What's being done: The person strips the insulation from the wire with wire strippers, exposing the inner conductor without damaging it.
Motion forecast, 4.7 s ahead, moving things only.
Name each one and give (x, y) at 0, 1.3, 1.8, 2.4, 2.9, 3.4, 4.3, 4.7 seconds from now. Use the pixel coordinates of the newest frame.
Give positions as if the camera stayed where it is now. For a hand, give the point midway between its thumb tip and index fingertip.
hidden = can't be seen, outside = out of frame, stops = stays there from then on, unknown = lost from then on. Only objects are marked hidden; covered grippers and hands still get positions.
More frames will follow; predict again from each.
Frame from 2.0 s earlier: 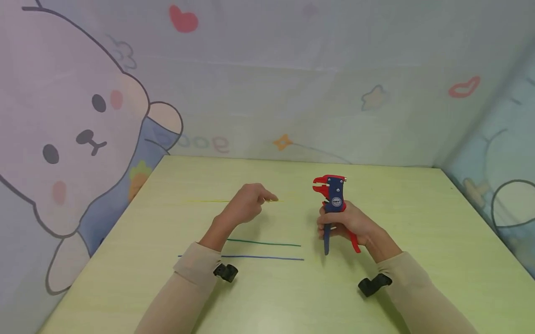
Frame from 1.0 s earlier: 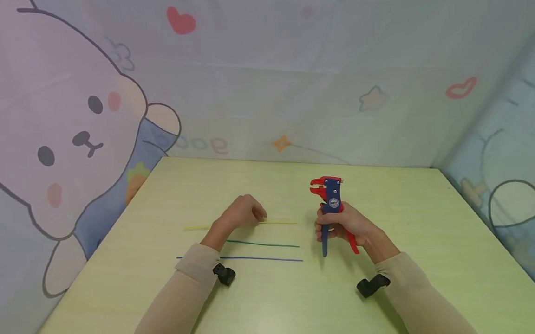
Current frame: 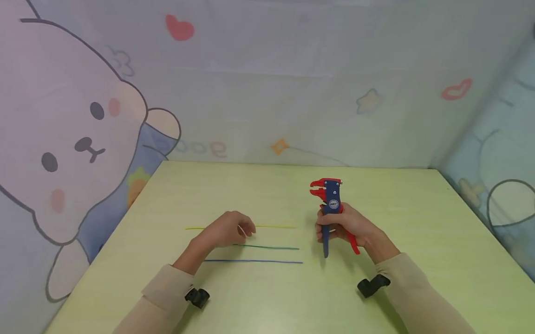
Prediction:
green wire: (249, 246) (249, 237) (255, 217) (255, 203) (259, 204) (259, 204) (255, 201) (252, 202)
left hand: (248, 233) (248, 233) (254, 215) (254, 202) (257, 204) (256, 204) (251, 200) (249, 201)

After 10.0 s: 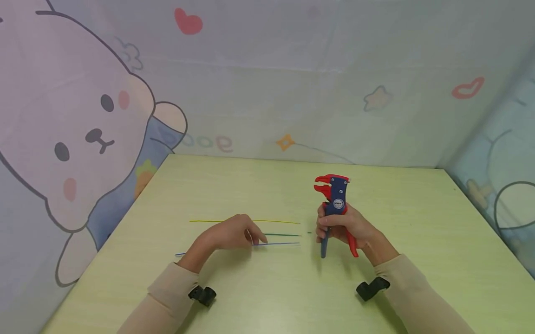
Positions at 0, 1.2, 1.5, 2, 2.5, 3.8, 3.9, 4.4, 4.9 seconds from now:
red and blue wire stripper: (338, 206) (331, 216) (330, 216) (330, 217) stops
blue wire: (238, 246) (243, 212) (247, 211) (248, 211) (247, 212) (245, 208) stops
left hand: (256, 238) (260, 205) stops
right hand: (316, 216) (313, 228) (313, 230) stops

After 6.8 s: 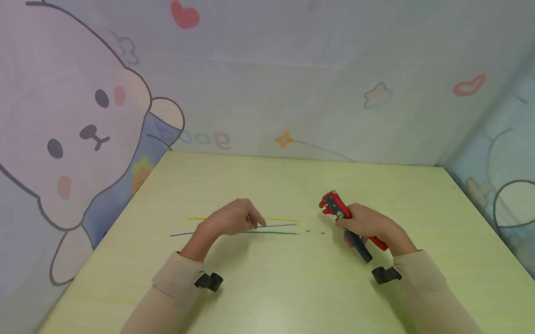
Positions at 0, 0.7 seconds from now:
blue wire: (236, 228) (238, 243)
left hand: (257, 223) (257, 237)

